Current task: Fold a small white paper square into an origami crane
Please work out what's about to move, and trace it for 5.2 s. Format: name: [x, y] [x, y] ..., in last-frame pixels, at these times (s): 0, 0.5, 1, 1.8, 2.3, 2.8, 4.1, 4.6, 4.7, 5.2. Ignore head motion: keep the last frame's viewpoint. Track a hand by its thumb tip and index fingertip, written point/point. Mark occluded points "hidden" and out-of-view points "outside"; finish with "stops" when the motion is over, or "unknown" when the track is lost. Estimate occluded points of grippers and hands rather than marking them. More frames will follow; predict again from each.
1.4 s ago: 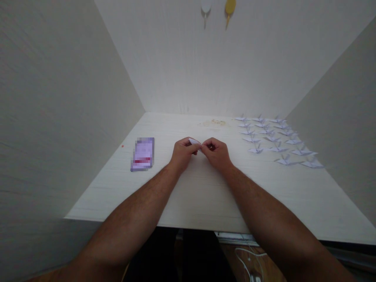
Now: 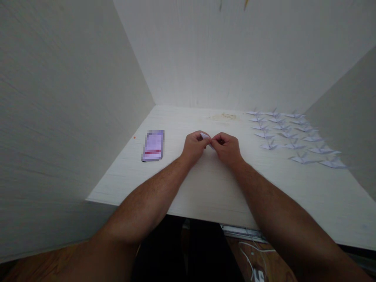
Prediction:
right hand: [211, 140]/[213, 145] [209, 139]/[212, 143] [212, 137]/[214, 141] [210, 138]/[210, 137] stops

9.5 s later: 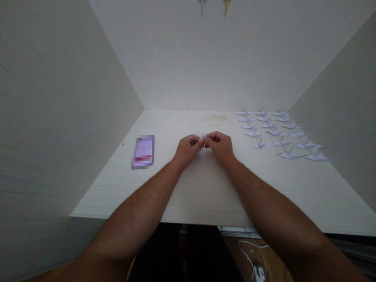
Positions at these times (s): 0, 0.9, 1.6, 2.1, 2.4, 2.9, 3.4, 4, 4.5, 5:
small white folded origami paper: [203, 142] [202, 143] [204, 142] [203, 143] [204, 144] [204, 146] [205, 144] [206, 144] [209, 142] [210, 140]
left hand: [207, 141]/[202, 144] [207, 143]/[203, 145] [206, 144]/[202, 146] [208, 142]/[202, 145] [209, 142]/[203, 146] [209, 143]/[204, 147] [208, 144]/[204, 145] [209, 143]/[205, 148] [207, 146]/[205, 150] [206, 145]/[204, 152]
right hand: [203, 139]/[205, 140] [204, 137]/[207, 139] [208, 135]/[209, 138] [205, 139]/[206, 141] [206, 138]/[209, 142] [207, 137]/[210, 142] [205, 138]/[207, 141] [206, 138]/[209, 143] [210, 134]/[214, 139] [212, 132]/[216, 137]

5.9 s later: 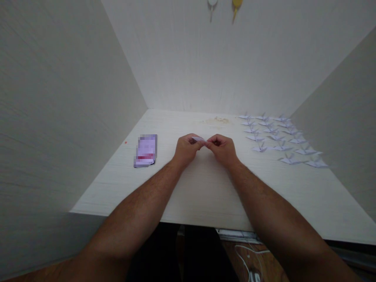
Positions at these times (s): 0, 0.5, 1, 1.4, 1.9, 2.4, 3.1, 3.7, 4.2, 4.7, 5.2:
small white folded origami paper: [200, 140] [201, 137] [203, 138] [206, 140] [206, 142] [207, 144] [207, 145] [207, 145] [206, 144] stops
left hand: [206, 142]/[203, 143] [204, 140]/[199, 141] [204, 142]/[199, 136] [205, 143]/[201, 138] [205, 145]/[203, 140] [205, 147]/[204, 144] [205, 145]/[204, 145] [206, 146]/[203, 144] [205, 146]/[198, 142] [206, 143]/[203, 140] [205, 144]/[202, 141]

